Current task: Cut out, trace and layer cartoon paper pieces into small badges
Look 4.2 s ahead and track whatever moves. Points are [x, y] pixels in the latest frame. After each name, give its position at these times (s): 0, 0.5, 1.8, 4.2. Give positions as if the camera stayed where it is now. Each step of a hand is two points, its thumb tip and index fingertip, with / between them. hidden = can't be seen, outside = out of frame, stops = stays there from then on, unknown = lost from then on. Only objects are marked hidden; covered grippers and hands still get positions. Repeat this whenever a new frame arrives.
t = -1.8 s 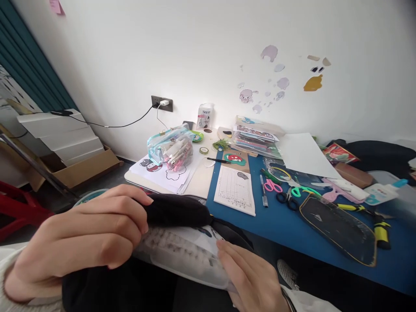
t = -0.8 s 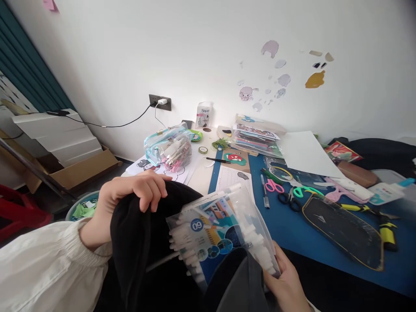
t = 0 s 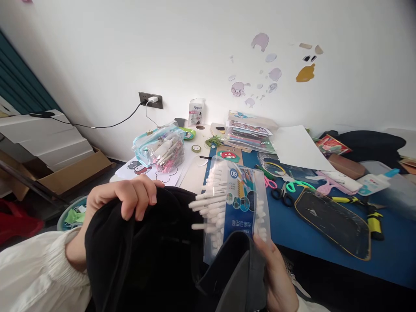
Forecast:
black fabric bag: [166, 256] [168, 256] [159, 236] [157, 272]
clear pack of acrylic markers: [234, 212] [249, 196] [298, 191] [287, 193]
left hand: [125, 214]/[122, 224] [120, 220]/[116, 233] [121, 222]/[117, 231] [98, 222]/[88, 233]
right hand: [253, 233]/[251, 222] [264, 224]/[258, 218] [315, 205]/[314, 201] [299, 167]/[301, 175]

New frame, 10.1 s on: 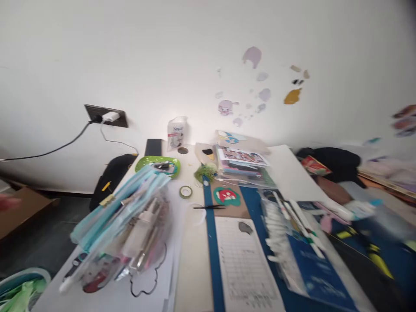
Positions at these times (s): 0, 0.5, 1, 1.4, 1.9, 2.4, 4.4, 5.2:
clear pack of acrylic markers: [309, 260] [309, 260] [309, 260] [309, 260] [309, 260] [309, 260] [259, 253] [261, 252]
bunch of loose white markers: [296, 221] [296, 221] [278, 200] [292, 213] [202, 221] [246, 208] [184, 235] [191, 245]

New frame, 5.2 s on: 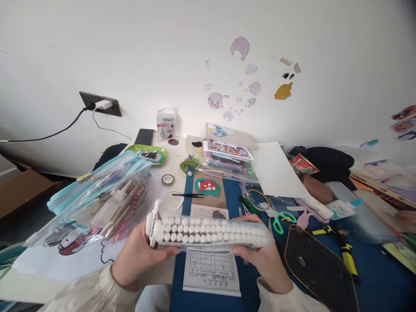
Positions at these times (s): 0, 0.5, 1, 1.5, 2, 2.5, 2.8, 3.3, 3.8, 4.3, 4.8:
clear pack of acrylic markers: [211, 234] [215, 256] [214, 265] [211, 265] [204, 225] [201, 234] [197, 235] [185, 236] [214, 245] [221, 250] [212, 236]
bunch of loose white markers: [153, 224] [151, 240] [152, 248] [152, 250] [154, 225] [155, 231] [156, 232] [156, 232] [153, 244] [151, 249] [151, 234]
small folded white paper: hidden hidden hidden hidden hidden hidden hidden [216, 226] [225, 180] [177, 204] [179, 206]
left hand: [181, 253]/[176, 233] [181, 264]/[159, 251] [172, 260]/[156, 259] [177, 262]/[156, 262] [180, 249]/[173, 230] [180, 256]/[171, 241] [181, 254]/[172, 234] [179, 254]/[169, 236] [179, 265]/[177, 241] [179, 265]/[158, 256] [176, 254]/[165, 241]

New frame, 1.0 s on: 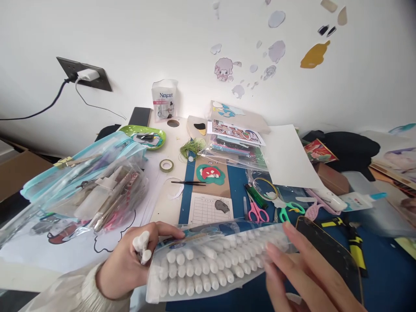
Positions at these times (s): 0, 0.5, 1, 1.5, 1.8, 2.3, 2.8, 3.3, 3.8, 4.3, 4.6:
clear pack of acrylic markers: [214, 263] [212, 265] [205, 218] [202, 226] [197, 228] [185, 227] [216, 237] [223, 246] [213, 227] [203, 229] [208, 226]
bunch of loose white markers: [142, 247] [144, 248] [148, 217] [148, 224] [149, 225] [149, 225] [147, 238] [143, 244] [143, 228] [130, 229] [139, 225]
small folded white paper: hidden hidden hidden hidden hidden [227, 227] [233, 168] [176, 193] stops
left hand: [165, 263]/[148, 257] [172, 264]/[148, 260] [177, 245]/[170, 222] [177, 253]/[167, 234] [177, 250]/[168, 227] [176, 250]/[165, 229] [175, 262]/[174, 234] [175, 263]/[152, 251] [172, 249]/[161, 234] [169, 253]/[161, 224] [175, 250]/[166, 229]
right hand: [263, 268]/[254, 253] [271, 247]/[251, 234] [241, 221]/[250, 239] [232, 236]/[254, 250] [223, 237]/[238, 254] [273, 206]/[261, 216] [239, 163]/[240, 163] [187, 176]/[191, 178] [265, 255]/[264, 202] [229, 245]/[224, 216] [231, 248]/[228, 223]

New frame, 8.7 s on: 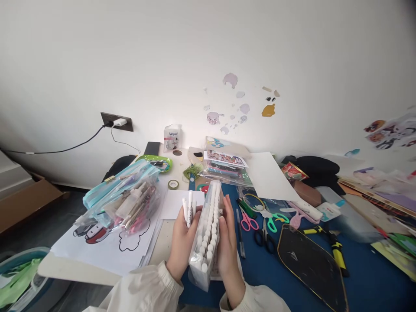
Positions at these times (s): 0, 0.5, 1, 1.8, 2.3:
clear pack of acrylic markers: [207, 234] [216, 239] stops
bunch of loose white markers: [189, 209] [197, 192] [212, 177] [239, 170] [251, 174]
left hand: [204, 211]/[203, 207] [210, 186]/[207, 180] [213, 162]/[211, 162] [250, 182]/[248, 187] [253, 222]/[254, 228]
right hand: [221, 217]/[225, 197] [210, 185]/[200, 184] [231, 180]/[228, 166] [234, 159]/[233, 174] [264, 158]/[267, 168]

